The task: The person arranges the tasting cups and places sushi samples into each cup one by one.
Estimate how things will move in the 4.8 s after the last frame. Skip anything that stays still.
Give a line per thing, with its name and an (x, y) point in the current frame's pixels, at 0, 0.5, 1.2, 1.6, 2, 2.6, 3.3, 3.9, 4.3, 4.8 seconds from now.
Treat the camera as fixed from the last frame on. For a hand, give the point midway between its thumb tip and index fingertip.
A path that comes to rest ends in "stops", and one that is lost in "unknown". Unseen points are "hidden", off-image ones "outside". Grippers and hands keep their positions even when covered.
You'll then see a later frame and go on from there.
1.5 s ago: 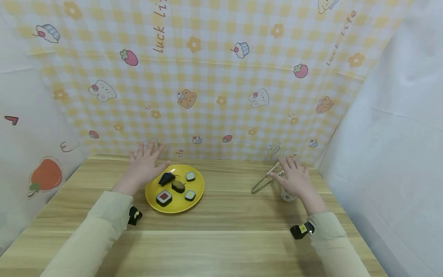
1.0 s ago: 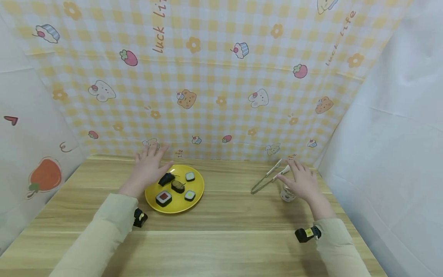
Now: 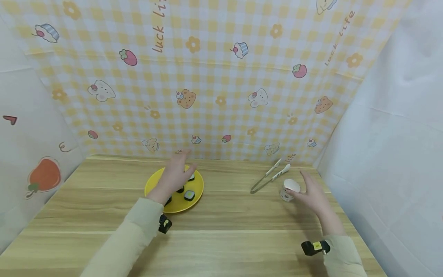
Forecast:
left hand: (191, 157) (212, 163) (236, 171) (246, 174) (257, 180) (267, 185) (271, 185) (276, 188) (280, 187) (279, 186)
right hand: (294, 181) (296, 187) (297, 190) (294, 190) (292, 190) stops

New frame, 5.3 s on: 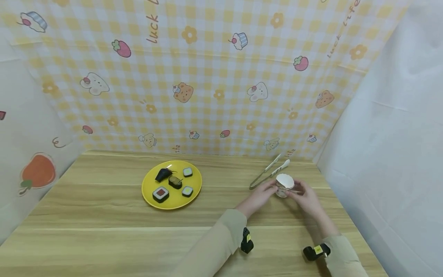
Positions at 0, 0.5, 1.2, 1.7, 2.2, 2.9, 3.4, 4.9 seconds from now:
stack of patterned paper cups: (284, 185) (280, 185) (275, 182) (267, 182) (258, 181) (242, 181) (231, 182) (209, 183)
left hand: (277, 183) (273, 184) (268, 182) (261, 184) (253, 181) (239, 182) (226, 184) (204, 184)
right hand: (287, 187) (284, 186) (279, 185) (271, 185) (263, 184) (246, 184) (236, 183) (214, 179)

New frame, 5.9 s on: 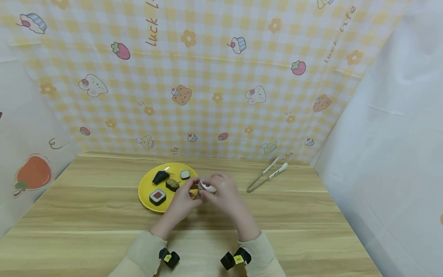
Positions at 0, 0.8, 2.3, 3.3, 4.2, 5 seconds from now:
stack of patterned paper cups: (206, 190) (204, 191) (205, 190) (204, 189) (205, 186) (201, 181)
small pinkish-brown paper cup: hidden hidden (207, 180) (207, 179) (212, 171) (219, 168)
right hand: (198, 189) (198, 192) (202, 185) (202, 186) (210, 179) (218, 175)

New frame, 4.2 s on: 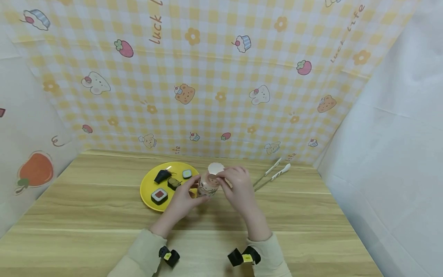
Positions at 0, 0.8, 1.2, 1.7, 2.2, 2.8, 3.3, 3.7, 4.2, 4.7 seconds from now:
stack of patterned paper cups: (207, 186) (203, 181) (200, 179) stops
small pinkish-brown paper cup: (215, 172) (222, 169) (223, 169) (220, 171) (217, 174) (216, 178) stops
left hand: (204, 187) (199, 183) (195, 180) stops
right hand: (213, 180) (220, 175) (221, 175) (217, 176) (213, 179) (212, 181) (213, 183) (212, 184) (212, 183) (213, 180)

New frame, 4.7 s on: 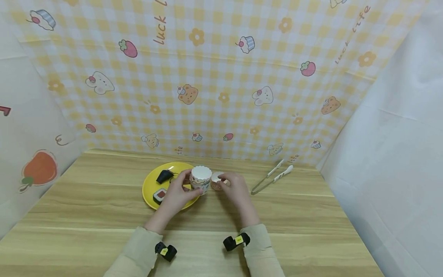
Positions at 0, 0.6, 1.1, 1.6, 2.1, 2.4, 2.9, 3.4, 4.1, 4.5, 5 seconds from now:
white paper cup with red print: hidden hidden hidden hidden (206, 179) (206, 180) (207, 181) (208, 181) (209, 179) (211, 178) (215, 175)
right hand: (215, 180) (217, 172) (213, 171) (209, 174) (206, 176) (206, 177) (206, 177) (207, 177) (209, 175) (211, 173) (217, 171)

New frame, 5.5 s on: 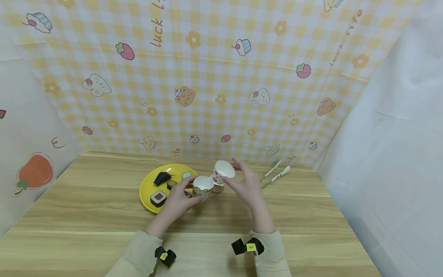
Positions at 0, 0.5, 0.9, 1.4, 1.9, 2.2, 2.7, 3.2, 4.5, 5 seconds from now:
white paper cup with red print: (222, 172) (231, 171) (235, 172) (237, 174) (238, 176) (238, 178) (237, 181) stops
right hand: (225, 169) (232, 167) (235, 168) (237, 169) (238, 172) (238, 174) (237, 177) stops

